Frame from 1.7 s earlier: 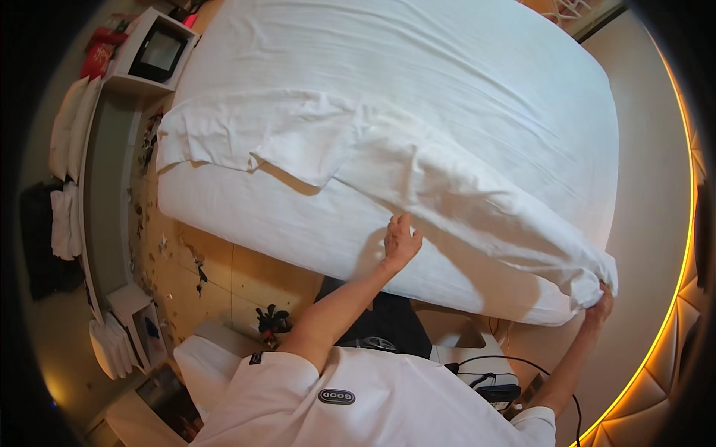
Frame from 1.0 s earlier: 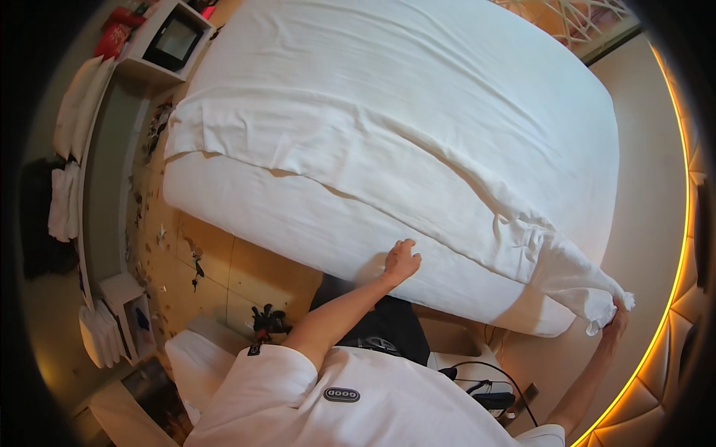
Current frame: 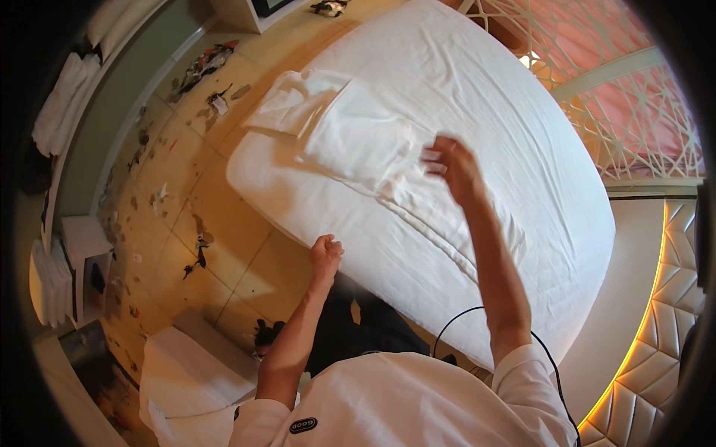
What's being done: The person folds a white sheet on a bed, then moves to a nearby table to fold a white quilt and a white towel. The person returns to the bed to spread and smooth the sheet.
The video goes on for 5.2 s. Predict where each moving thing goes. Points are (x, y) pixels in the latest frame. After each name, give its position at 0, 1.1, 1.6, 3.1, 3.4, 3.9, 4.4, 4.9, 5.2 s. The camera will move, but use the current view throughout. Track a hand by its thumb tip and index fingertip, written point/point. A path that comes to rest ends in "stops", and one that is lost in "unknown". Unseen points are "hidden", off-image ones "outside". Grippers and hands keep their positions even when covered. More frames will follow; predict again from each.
white bed sheet: (392, 173) (352, 139) (335, 120) (288, 115) (293, 113) (335, 124) (404, 110) (412, 176) (419, 164)
left hand: (340, 242)/(337, 237) (326, 169)/(323, 167) (322, 166)/(317, 167) (244, 121)/(240, 122) (251, 130)/(255, 135) (249, 128)/(254, 129) (339, 117)/(354, 97) (312, 136)/(298, 130) (313, 137)/(304, 133)
right hand: (442, 140)/(435, 138) (361, 237)/(360, 241) (369, 123)/(372, 126) (294, 90)/(301, 91) (290, 61)/(290, 61) (345, 158)/(346, 159) (357, 215)/(356, 216) (393, 217)/(392, 220) (379, 173)/(383, 185)

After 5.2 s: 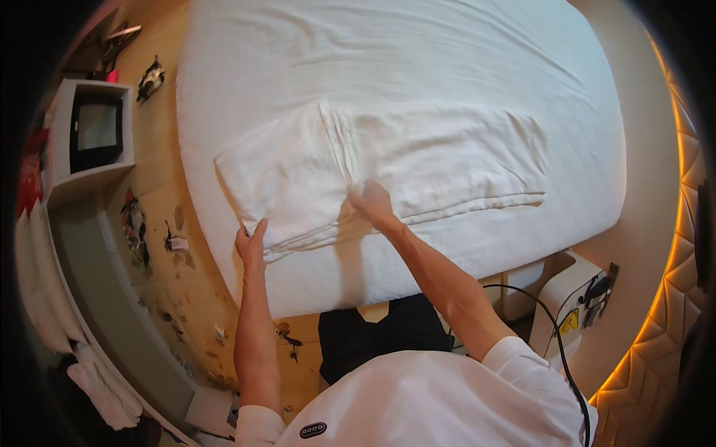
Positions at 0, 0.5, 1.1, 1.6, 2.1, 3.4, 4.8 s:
white bed sheet: (380, 173) (381, 175) (448, 157) (437, 166) (447, 181) (485, 174) (344, 350)
left hand: (265, 221)/(255, 221) (258, 227)/(249, 219) (465, 211)/(449, 185) (362, 191)/(343, 185) (395, 221)/(375, 198) (473, 188)/(461, 183) (346, 375)/(347, 361)
right hand: (350, 194)/(363, 195) (363, 209)/(378, 199) (467, 188)/(451, 186) (451, 197)/(461, 187) (439, 214)/(450, 194) (520, 190)/(514, 196) (372, 300)/(363, 296)

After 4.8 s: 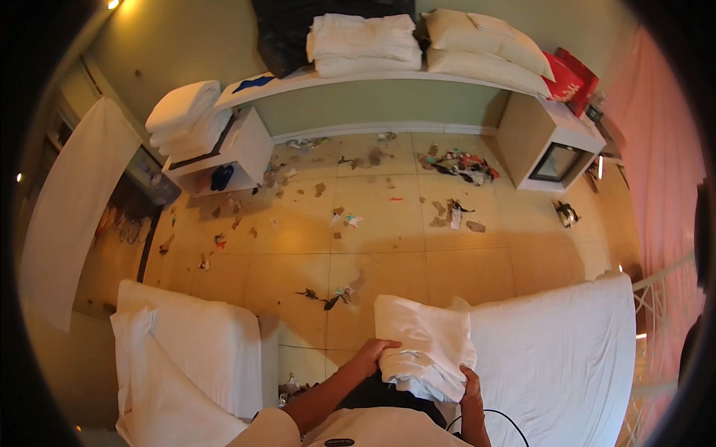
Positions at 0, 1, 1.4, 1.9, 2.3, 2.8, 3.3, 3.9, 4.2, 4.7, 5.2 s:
white bed sheet: (425, 344) (367, 251) (357, 217) (332, 145) (329, 85) (351, 11) (368, 30) (341, 24) (341, 24) (341, 24) hidden
left hand: (400, 343)/(402, 343) (345, 260)/(351, 264) (333, 226)/(337, 231) (312, 167)/(314, 170) (308, 105)/(311, 107) (332, 23)/(332, 19) (346, 44)/(343, 45) (333, 42)/(325, 37) (294, 63)/(289, 63) (236, 116)/(235, 119) (202, 143)/(203, 146)
right hand: (462, 368)/(452, 360) (413, 254)/(408, 260) (400, 223)/(393, 229) (369, 145)/(368, 147) (377, 91)/(384, 87) (417, 31)/(421, 33) (401, 38)/(407, 43) (390, 23)/(396, 21) (318, 45)/(317, 46) (238, 94)/(238, 94) (188, 118)/(183, 111)

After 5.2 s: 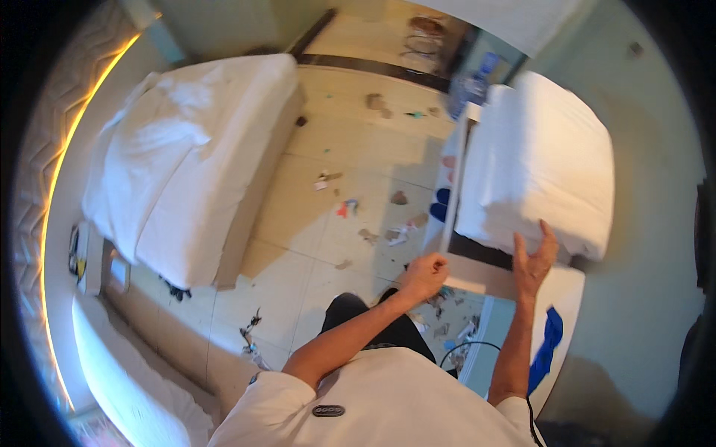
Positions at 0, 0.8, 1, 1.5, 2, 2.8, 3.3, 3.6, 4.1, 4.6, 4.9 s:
thick folded white quilt: (554, 168) (564, 167) (563, 169) (569, 173) (572, 183) (606, 207) (573, 189) (570, 174) (567, 123) (572, 148) (577, 179)
thick folded white quilt: (479, 190) (479, 190) (479, 190) (479, 190) (479, 190) (479, 190) (479, 190) (479, 190) (479, 190) (519, 191) (517, 195)
left hand: (446, 269)/(444, 265) (446, 203)/(445, 204) (454, 203)/(454, 206) (482, 152)/(474, 156) (506, 137)/(503, 149) (570, 205)/(573, 209) (520, 158)/(528, 170) (515, 114)/(522, 140) (521, 139)/(518, 151) (505, 147)/(504, 156) (512, 149)/(518, 155)
right hand: (522, 238)/(544, 224) (529, 211)/(552, 194) (538, 212)/(551, 200) (617, 221)/(624, 208) (643, 268)/(653, 262) (580, 330)/(579, 339) (542, 300)/(549, 313) (539, 310)/(542, 319) (578, 133)/(608, 152) (580, 163)/(607, 182) (586, 205)/(608, 225)

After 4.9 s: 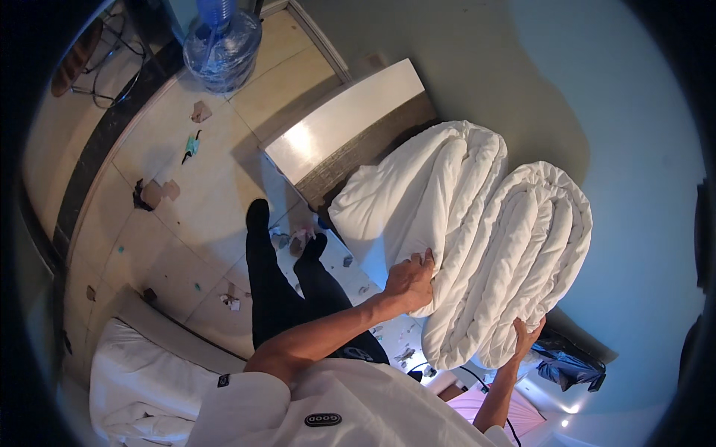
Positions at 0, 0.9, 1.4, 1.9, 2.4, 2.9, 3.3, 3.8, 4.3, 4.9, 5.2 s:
thick folded white quilt: (512, 263) (514, 276) (506, 280) (503, 291) (466, 271) (481, 261) (526, 324) (519, 367) (528, 394) stops
thick folded white quilt: (420, 212) (424, 214) (421, 218) (420, 223) (384, 204) (331, 173) stops
left hand: (423, 279)/(424, 252) (433, 251)/(439, 221) (427, 211)/(423, 182) (440, 195)/(436, 160) (431, 189)/(430, 157) (523, 314)/(542, 300) (521, 293)/(535, 277) (516, 340)/(525, 327) (485, 345)/(488, 340) (475, 372)/(475, 369) (484, 370)/(483, 368)
right hand: (517, 320)/(538, 307) (517, 320)/(533, 304) (515, 316)/(527, 304) (514, 317)/(525, 306) (505, 304)/(521, 295) (504, 283)/(517, 278) (509, 321)/(519, 310) (487, 336)/(496, 332) (479, 353)/(485, 349) (477, 376)/(478, 373) (479, 380)/(480, 378)

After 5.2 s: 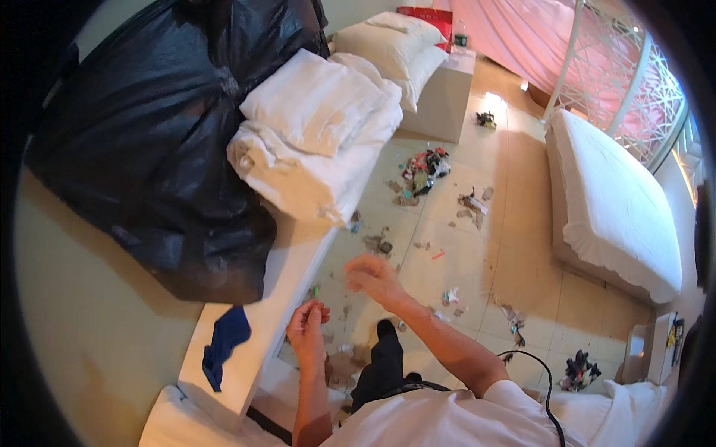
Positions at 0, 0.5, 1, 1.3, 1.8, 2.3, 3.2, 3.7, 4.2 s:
white bed sheet: (313, 103) (313, 103) (315, 109) (318, 105) (359, 46) outside (381, 29) stops
rumpled white duvet cover: (302, 162) (302, 162) (302, 162) (302, 162) (302, 162) (302, 162) (302, 162) (328, 145) (317, 214)
left hand: (317, 306)/(317, 301) (300, 164)/(295, 165) (288, 145)/(283, 158) (301, 125)/(287, 132) (367, 32)/(341, 32) outside (369, 56)/(352, 53) (351, 172)/(336, 186) (361, 160)/(350, 172)
right hand: (353, 275)/(350, 271) (378, 154)/(374, 156) (362, 117)/(355, 132) (361, 114)/(348, 132) (396, 70)/(374, 78) (430, 3)/outside (421, 40)/(421, 39) (368, 94)/(358, 92) (404, 121)/(398, 115)

